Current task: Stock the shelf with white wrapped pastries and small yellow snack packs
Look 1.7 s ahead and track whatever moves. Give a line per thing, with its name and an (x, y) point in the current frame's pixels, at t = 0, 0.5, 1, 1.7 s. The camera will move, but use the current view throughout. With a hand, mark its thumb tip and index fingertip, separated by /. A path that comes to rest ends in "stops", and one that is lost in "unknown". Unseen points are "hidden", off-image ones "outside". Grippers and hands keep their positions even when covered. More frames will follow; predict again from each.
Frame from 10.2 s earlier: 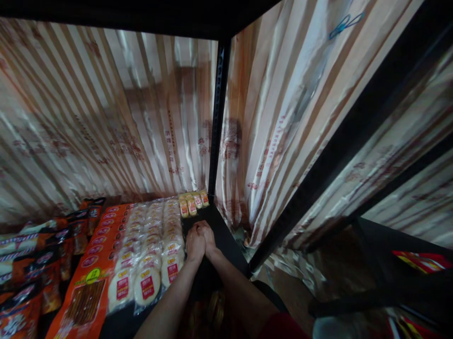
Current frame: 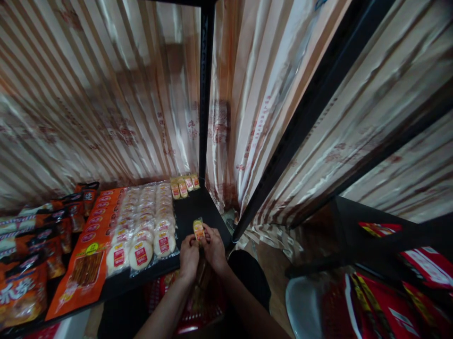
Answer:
small yellow snack pack: (199, 230) (196, 217) (197, 207) (196, 192)
left hand: (195, 240)/(197, 236) (195, 226)/(197, 222) (196, 216)/(194, 212) unknown
right hand: (203, 238)/(200, 224) (201, 226)/(199, 214) (200, 215)/(199, 210) (198, 203)/(197, 196)

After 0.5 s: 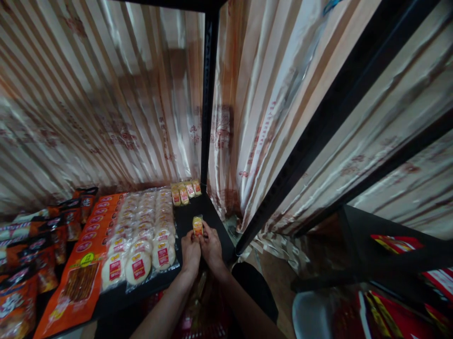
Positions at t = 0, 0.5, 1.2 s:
small yellow snack pack: (197, 226) (198, 215) (197, 199)
left hand: (196, 237)/(198, 231) (197, 225)/(195, 220) unknown
right hand: (202, 236)/(201, 223) (201, 224)/(200, 219) (200, 210)/(198, 203)

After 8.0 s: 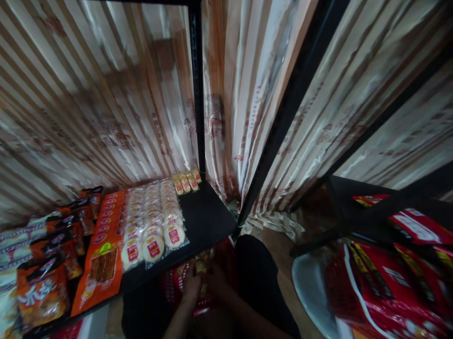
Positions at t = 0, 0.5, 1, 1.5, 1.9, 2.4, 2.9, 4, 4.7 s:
small yellow snack pack: (200, 267) (208, 270) (212, 261) (208, 240) (207, 226) (208, 214) (208, 201) (203, 180) (200, 179)
left hand: (200, 273)/(199, 260) (209, 276)/(205, 262) (211, 266)/(208, 253) (206, 239)/(200, 228) (204, 224)/(200, 216) (205, 216)/(200, 208) (206, 209)/(205, 204) (202, 195)/(200, 189) (200, 195)/(199, 192)

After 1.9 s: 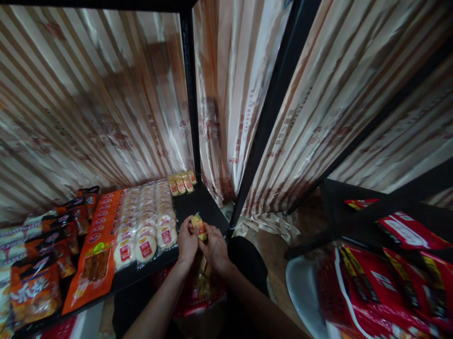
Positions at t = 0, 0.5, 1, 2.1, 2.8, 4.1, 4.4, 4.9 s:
small yellow snack pack: (199, 227) (201, 215) (202, 202) (198, 182) (195, 181) stops
left hand: (196, 225)/(192, 218) (198, 218)/(193, 209) (199, 210)/(199, 205) (196, 196)/(195, 190) stops
right hand: (201, 239)/(202, 224) (205, 226)/(204, 214) (205, 211)/(205, 201) (200, 189)/(202, 182) (200, 189)/(196, 183) stops

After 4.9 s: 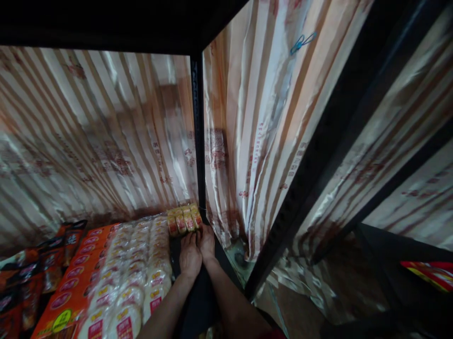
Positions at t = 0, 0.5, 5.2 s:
left hand: (195, 245)/(196, 236) (200, 274)/(203, 262) outside
right hand: (203, 234)/(199, 225) (207, 256)/(201, 247) unknown

